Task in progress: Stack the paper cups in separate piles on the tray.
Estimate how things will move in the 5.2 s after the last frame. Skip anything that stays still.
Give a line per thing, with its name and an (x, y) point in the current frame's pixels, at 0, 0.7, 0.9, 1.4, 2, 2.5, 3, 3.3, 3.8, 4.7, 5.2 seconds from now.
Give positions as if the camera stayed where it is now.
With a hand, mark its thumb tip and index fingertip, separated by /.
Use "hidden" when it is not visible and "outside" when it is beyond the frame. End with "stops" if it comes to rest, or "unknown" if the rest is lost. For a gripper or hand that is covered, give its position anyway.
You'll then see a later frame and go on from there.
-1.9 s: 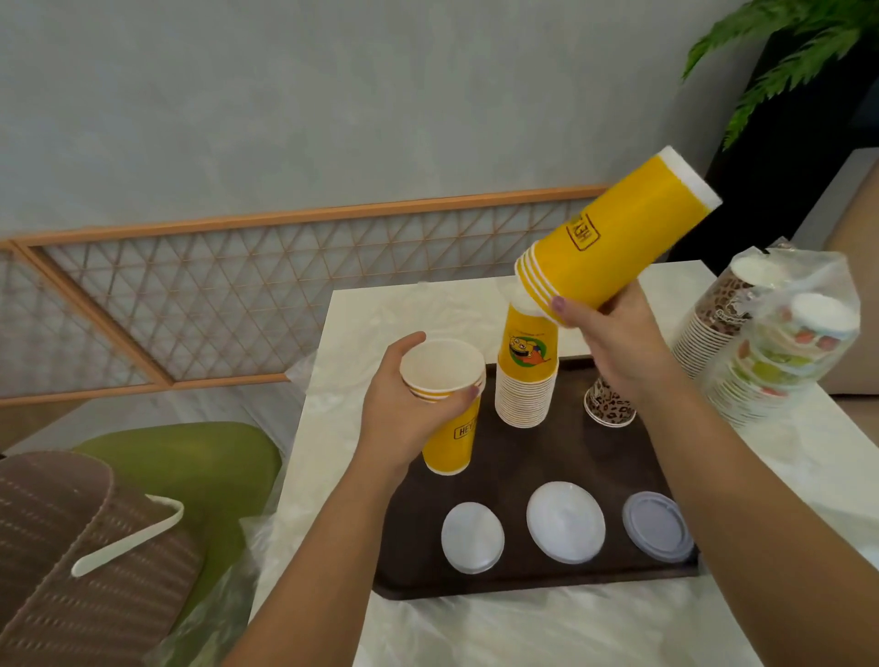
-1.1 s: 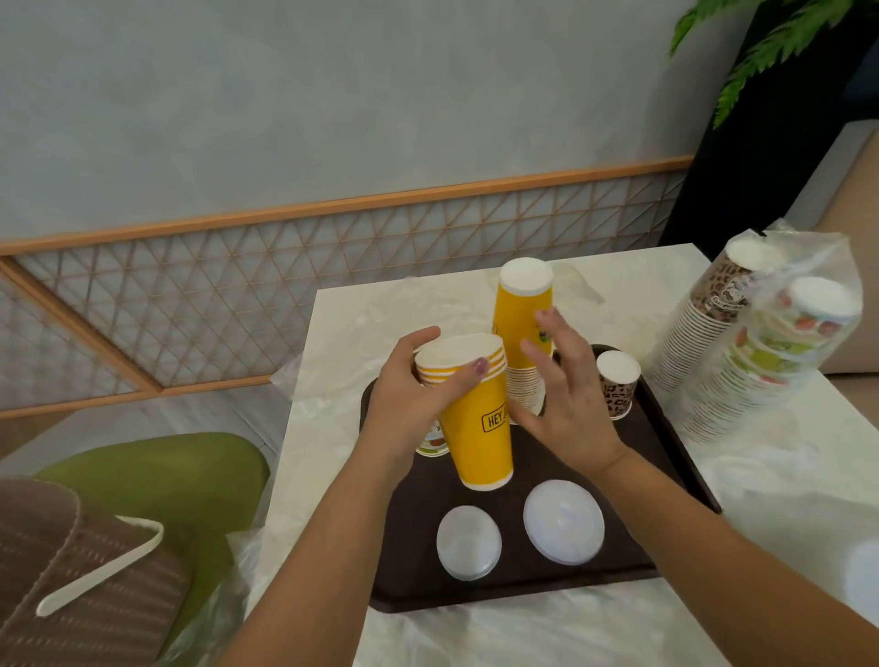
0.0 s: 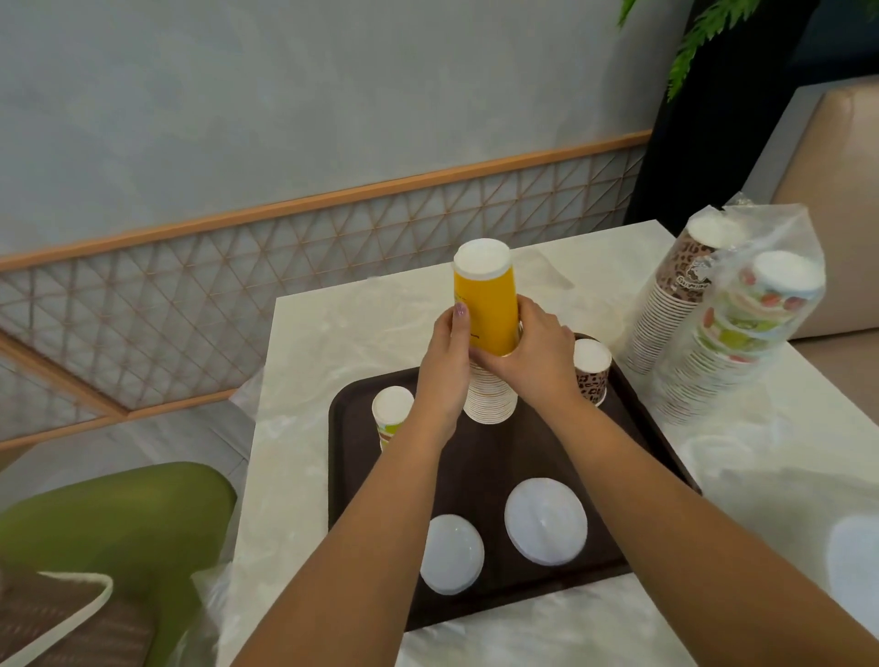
tall stack of fruit-print paper cups: (735, 334) (735, 334) (735, 334) (745, 322) (735, 312) (580, 371) (333, 585) (284, 583) (224, 634) outside outside
clear plastic cup sleeve: (743, 314) (743, 314) (743, 314) (748, 299) (729, 288) (534, 339) (277, 571) (264, 582) (225, 633) (182, 656) outside
left hand: (460, 301)/(463, 299) (587, 293)/(547, 254) (717, 297)/(655, 231) (811, 334)/(734, 280) (775, 346)/(720, 268) (560, 370)/(535, 322) (115, 621)/(77, 497) outside/(81, 555) outside/(234, 585) (261, 622)/(160, 557) (263, 622)/(170, 547)
right hand: (460, 341)/(503, 297) (693, 303)/(757, 266) (743, 315)/outside (711, 360)/(759, 326) (763, 342)/(769, 300) (729, 402)/(706, 338) (490, 644)/(496, 451) (338, 593)/(401, 423) outside/(133, 510) (109, 580)/(119, 586) (31, 587)/(19, 612)

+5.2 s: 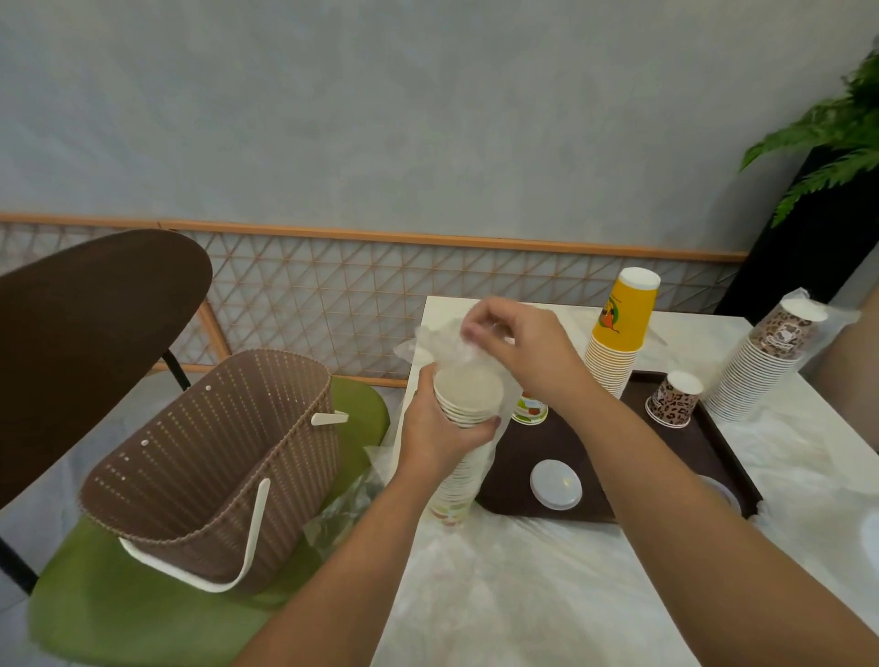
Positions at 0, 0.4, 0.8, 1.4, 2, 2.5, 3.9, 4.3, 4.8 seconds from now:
tall stack of fruit-print paper cups: (463, 440) (458, 440) (459, 441) (454, 438) (457, 434) (456, 437) (452, 438) (449, 438) (483, 347)
clear plastic cup sleeve: (464, 413) (479, 388) (455, 409) (450, 405) (455, 426) (460, 482) (456, 497) (443, 504) (452, 501)
left hand: (501, 419)/(456, 367) (492, 417)/(450, 366) (505, 431)/(455, 386) (487, 466)/(449, 409) (491, 435)/(446, 357) (485, 467)/(451, 410) (474, 491)/(446, 434) (476, 503)/(448, 448) (454, 506)/(446, 477)
right hand: (463, 328)/(462, 333) (549, 292)/(548, 262) (467, 397)/(470, 350) (437, 453)/(457, 393) (429, 490)/(451, 429) (466, 499)/(462, 430) (443, 511)/(445, 446) (429, 490)/(446, 429) (435, 387)/(472, 348)

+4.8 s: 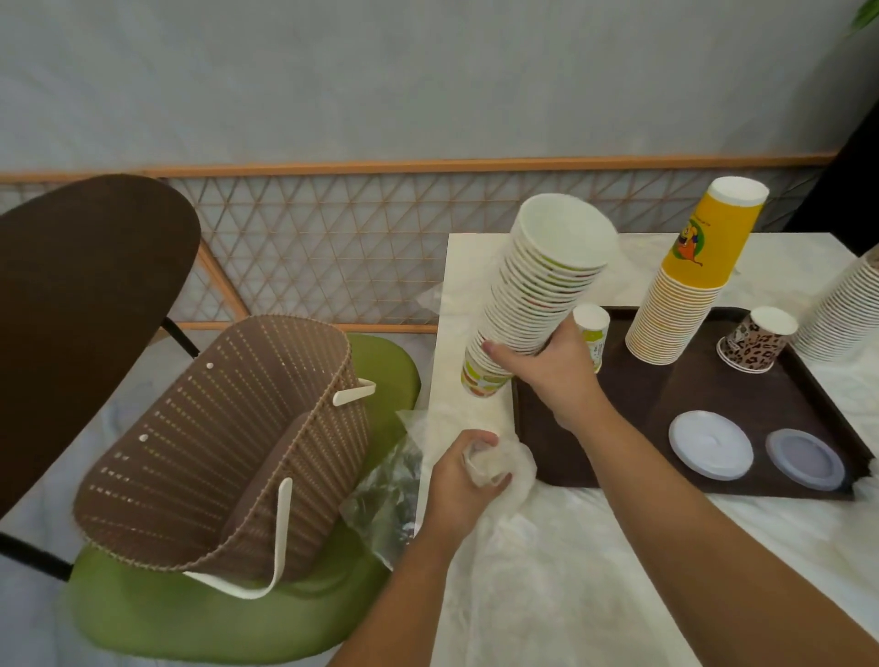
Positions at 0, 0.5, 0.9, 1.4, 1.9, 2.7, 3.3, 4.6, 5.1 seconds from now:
tall stack of fruit-print paper cups: (536, 296) (484, 347) stops
clear plastic cup sleeve: (500, 470) (491, 462) (539, 428) (607, 387) (766, 500) (742, 636) (654, 631) (595, 619) (622, 615)
left hand: (504, 479)/(493, 447) (494, 455)/(488, 448) (547, 426)/(532, 413) (436, 445)/(424, 433) (543, 530)/(555, 531) (498, 568)/(536, 565) (514, 625)/(510, 573) (575, 621)/(549, 560) (575, 624)/(551, 563)
right hand: (478, 350)/(519, 298) (455, 390)/(502, 334) (526, 445)/(538, 395) (703, 373)/(701, 350) outside outside outside (628, 624)/(647, 582) (737, 648)/(723, 574)

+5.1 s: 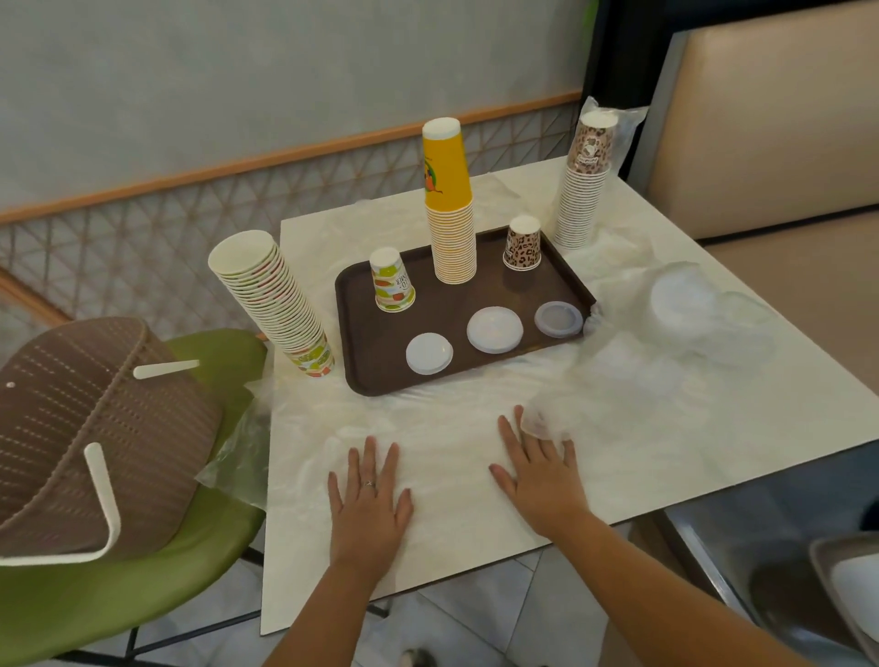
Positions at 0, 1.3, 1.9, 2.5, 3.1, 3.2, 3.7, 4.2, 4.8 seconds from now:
tall stack of fruit-print paper cups: (275, 304) (275, 304) (275, 304) (275, 304) (276, 302) (266, 298) (271, 296) (284, 272) (284, 253)
clear plastic cup sleeve: (453, 474) (479, 469) (474, 464) (473, 460) (473, 460) (473, 460) (473, 460) hidden hidden
small stack of fruit-print paper cups: hidden hidden hidden hidden hidden hidden hidden (270, 160) (379, 233)
left hand: (405, 488)/(391, 456) (542, 454)/(521, 428) (535, 453)/(512, 412) (405, 389)/(355, 354) (320, 327)/(241, 298) (321, 326)/(254, 292) (317, 307)/(268, 278) (314, 279)/(268, 249) (318, 265)/(273, 230)
right hand: (494, 452)/(507, 416) (584, 433)/(602, 415) (648, 416)/(640, 402) (519, 376)/(514, 364) (267, 291)/(273, 241) (243, 284)/(255, 220) (236, 280)/(234, 212) (285, 159)/(274, 114) (362, 268)/(376, 222)

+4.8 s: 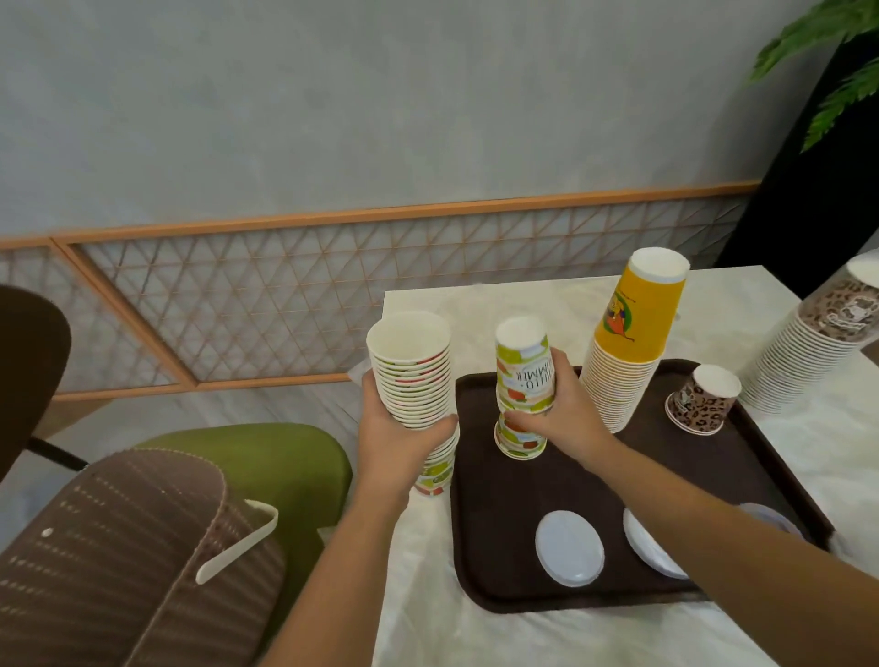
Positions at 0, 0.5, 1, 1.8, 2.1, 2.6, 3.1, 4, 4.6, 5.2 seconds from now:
tall stack of fruit-print paper cups: (418, 400) (423, 406) (433, 417) (421, 415) (420, 408) (424, 412) (437, 413) (421, 420) (421, 423) (442, 415)
small stack of fruit-print paper cups: (525, 366) (503, 391) (500, 393) (491, 399) (491, 399) hidden hidden hidden hidden hidden
small stack of fruit-print paper cups: hidden hidden hidden (476, 344) (489, 342) (499, 382) (498, 358) hidden hidden hidden
small stack of fruit-print paper cups: hidden hidden hidden hidden hidden hidden hidden (472, 360) (495, 365) (489, 362)
left hand: (457, 421)/(409, 366) (459, 434)/(418, 377) (468, 451)/(425, 387) (448, 447)/(408, 386) (453, 431)/(414, 368) (455, 435)/(416, 372) (473, 442)/(431, 377) (455, 429)/(413, 367) (455, 423)/(405, 382) (478, 438)/(440, 384)
right hand: (501, 416)/(525, 353) (481, 431)/(510, 378) (426, 425)/(417, 316) (504, 367)/(490, 301) (481, 391)/(481, 322) (475, 417)/(500, 380) (422, 440)/(413, 333) (491, 408)/(479, 335) (473, 404)/(499, 364) (430, 439)/(420, 342)

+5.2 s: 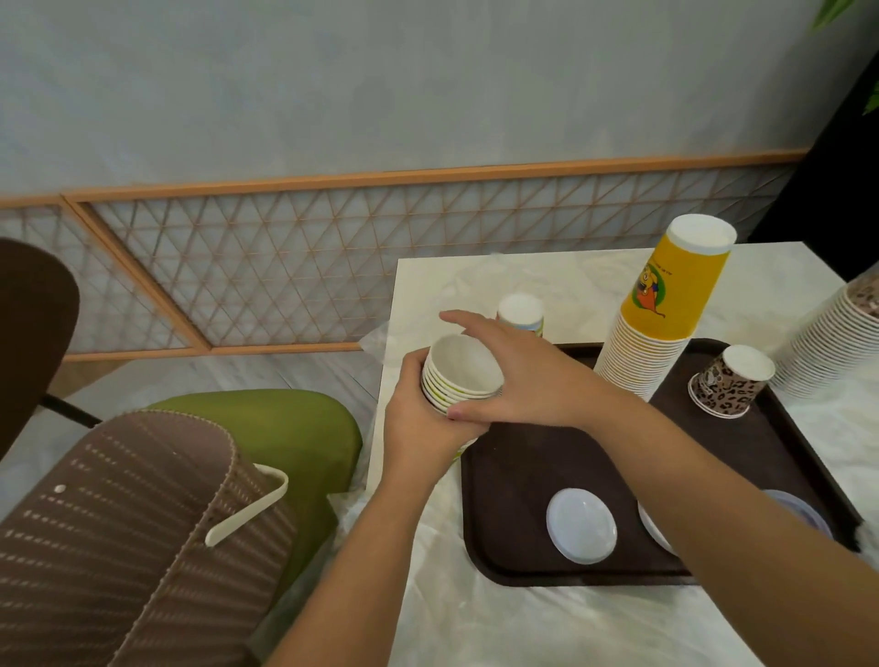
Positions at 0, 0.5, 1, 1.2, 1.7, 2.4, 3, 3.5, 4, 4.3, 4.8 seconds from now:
tall stack of fruit-print paper cups: (457, 388) (435, 406) (438, 395) (438, 394) (447, 400) (450, 393) (426, 381) (435, 384) (444, 382) (444, 387) (430, 397)
small stack of fruit-print paper cups: hidden (484, 336) (522, 267) (513, 320) (519, 310) (519, 310) hidden hidden hidden hidden hidden
small stack of fruit-print paper cups: hidden hidden hidden hidden hidden hidden (497, 322) (520, 308) (519, 302) (519, 302) hidden
left hand: (495, 413)/(456, 355) (475, 396)/(426, 348) (476, 389)/(424, 337) (481, 390)/(425, 338) (491, 403)/(441, 337) (499, 415)/(454, 350) (466, 377)/(417, 325) (473, 381)/(421, 327) (479, 388)/(433, 329) (498, 411)/(432, 325) (474, 389)/(417, 323)
right hand: (444, 412)/(436, 311) (508, 366)/(499, 288) (491, 316)/(522, 265) (488, 356)/(515, 318) (430, 387)/(444, 305) (437, 391)/(436, 314) (500, 382)/(491, 309) (490, 345)/(522, 305) (425, 404)/(430, 297) (423, 391)/(425, 310) (494, 348)/(482, 266)

